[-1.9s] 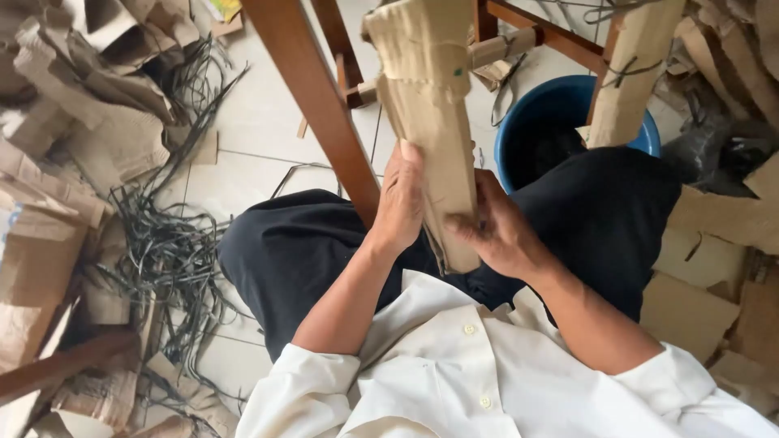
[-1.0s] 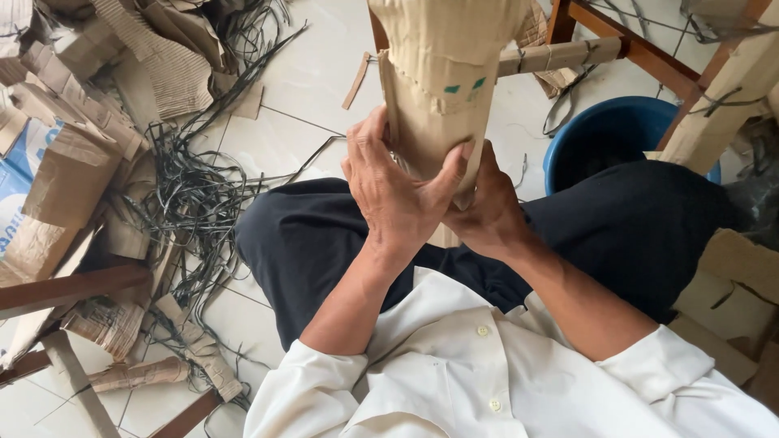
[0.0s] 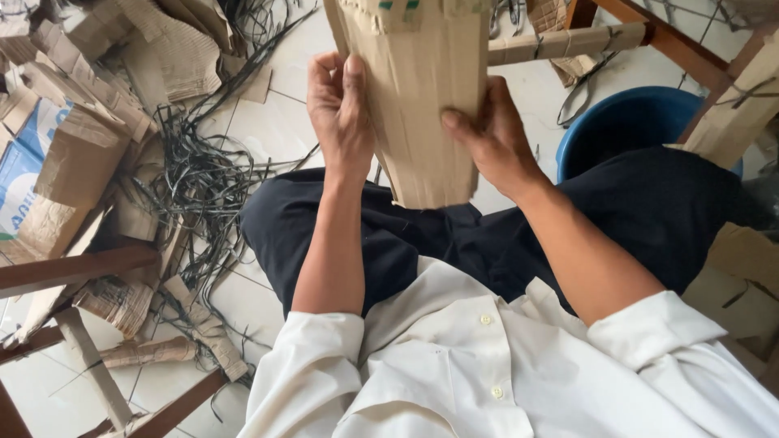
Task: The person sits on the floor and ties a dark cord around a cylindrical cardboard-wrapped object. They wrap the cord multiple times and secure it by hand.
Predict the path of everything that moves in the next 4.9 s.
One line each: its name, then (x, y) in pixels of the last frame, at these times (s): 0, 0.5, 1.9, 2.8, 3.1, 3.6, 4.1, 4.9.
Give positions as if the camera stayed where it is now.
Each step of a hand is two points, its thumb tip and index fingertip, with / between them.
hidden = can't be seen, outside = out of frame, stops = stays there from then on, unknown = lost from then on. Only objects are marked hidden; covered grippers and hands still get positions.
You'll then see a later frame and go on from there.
long creased brown cardboard sheet: (420, 79) (422, 106) (407, 71) (439, 109) (436, 83) (437, 139) (433, 142) (423, 90)
left hand: (351, 60)/(352, 72) (365, 67)/(357, 50) (429, 86)/(346, 59) (420, 87)/(414, 58) (411, 87)/(397, 65) (342, 30)/(362, 25) (360, 30)/(384, 27) outside
right hand: (446, 117)/(466, 96) (442, 120)/(432, 79) (454, 24)/outside (451, 23)/outside unknown

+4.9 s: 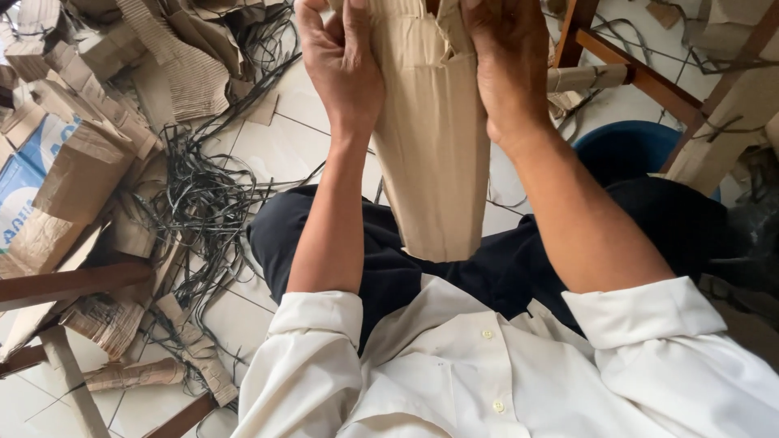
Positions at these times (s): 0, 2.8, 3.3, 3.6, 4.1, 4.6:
long creased brown cardboard sheet: (428, 116) (439, 157) (425, 154) (426, 139) (422, 130) (421, 119)
right hand: outside (465, 158)/(451, 172) (452, 157)/(430, 164) (447, 161)/(449, 161) (430, 173)/(433, 166) (441, 170)/(417, 148)

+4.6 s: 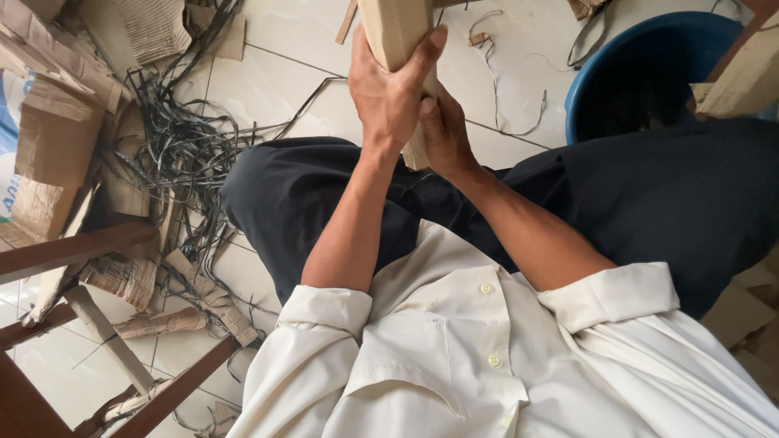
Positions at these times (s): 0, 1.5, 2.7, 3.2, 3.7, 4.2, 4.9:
long creased brown cardboard sheet: (398, 34) (409, 37) (424, 26) (422, 44) (414, 39) (413, 59) (413, 61)
blue plastic bucket: (663, 88) (663, 88) (630, 115) (543, 120) stops
thin dark cord: hidden hidden hidden hidden hidden (569, 80) (557, 52)
left hand: (435, 40)/(401, 33) (381, 12)/(399, 16) outside/(438, 2) outside/(443, 9) outside/(435, 4) (375, 1)/(429, 6) (374, 3)/(431, 10)
right hand: (427, 101)/(401, 73) (433, 78)/(416, 43) (535, 150)/(540, 120) (514, 121)/(512, 114) (516, 115)/(506, 106) (579, 53)/(575, 59) (559, 64)/(564, 68)

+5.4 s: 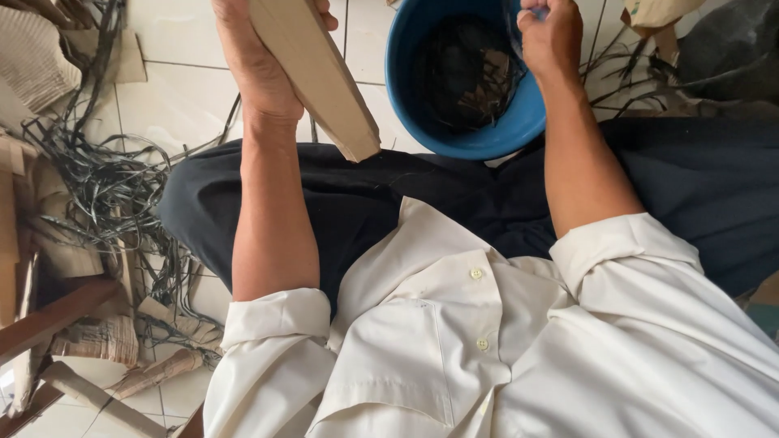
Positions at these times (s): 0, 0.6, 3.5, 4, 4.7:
long creased brown cardboard sheet: (302, 55) (301, 37) (284, 52) (295, 57) (285, 57)
thin dark cord: (516, 30) (484, 52) hidden hidden hidden
right hand: (524, 13)/(526, 13) (482, 48)/(474, 45) unknown

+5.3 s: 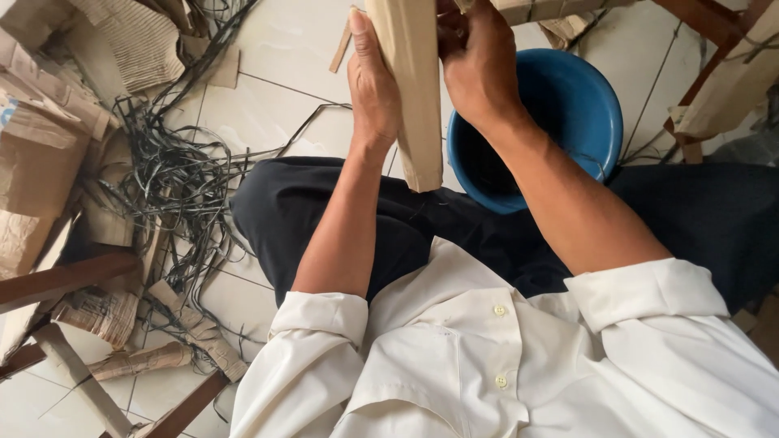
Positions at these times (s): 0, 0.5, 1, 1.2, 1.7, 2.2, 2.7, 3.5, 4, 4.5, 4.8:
long creased brown cardboard sheet: (411, 67) (408, 52) stops
thin dark cord: hidden hidden (444, 26) (450, 31) (410, 63) (404, 55) (401, 54) (400, 56) (397, 52) (416, 47) (415, 46)
left hand: (356, 20)/(415, 18) (363, 33)/(344, 8) (365, 50)/(349, 40) (395, 67)/(385, 61) (394, 65)/(383, 41) (412, 72)/(391, 48) (390, 66)/(399, 51) (394, 72)/(392, 44) (393, 73)/(389, 45) (396, 53)/(397, 37) (399, 49)/(370, 32)
right hand: (435, 27)/(430, 15) (450, 38)/(432, 9) (457, 33)/(446, 15) (454, 35)/(453, 25) (424, 49)/(402, 47) (407, 65)/(403, 41) (403, 58)/(410, 50) (409, 46)/(410, 39) (396, 48)/(390, 45) (435, 26)/(432, 40) (423, 53)/(422, 21)

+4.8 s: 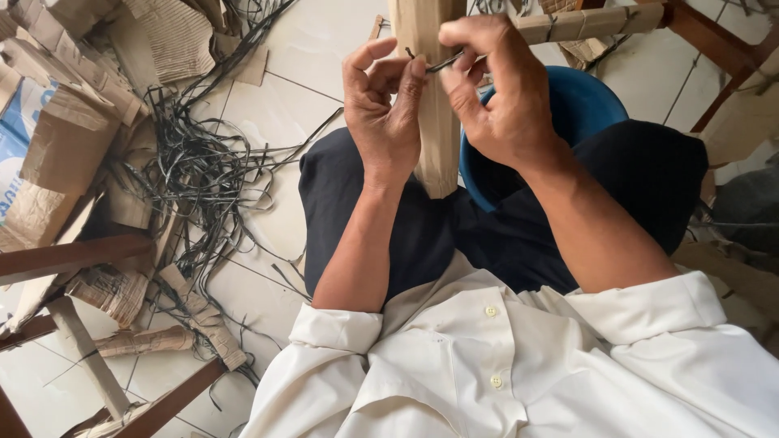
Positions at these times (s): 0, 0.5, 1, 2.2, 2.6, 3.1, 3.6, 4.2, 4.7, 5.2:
thin dark cord: (436, 66) (418, 52) (423, 74) (417, 59) (431, 61) (452, 58) (450, 59) (473, 54) (469, 73) (461, 88)
left hand: (421, 67)/(395, 49) (406, 58)/(385, 34) (423, 83)/(419, 65) (398, 64)/(402, 70) (406, 73)/(407, 85) (444, 55)/(452, 63) (448, 54)/(439, 72) (466, 65)/(457, 63) (454, 66)/(460, 68) (451, 72)/(465, 76)
right hand: (443, 72)/(445, 43) (425, 66)/(417, 53) (433, 58)/(438, 69) (433, 53)/(443, 85) (474, 27)/(478, 53) (485, 18)/(481, 41) (472, 27)/(480, 59) (493, 47)/(492, 76) (473, 51)/(450, 43) (453, 47)/(457, 66)

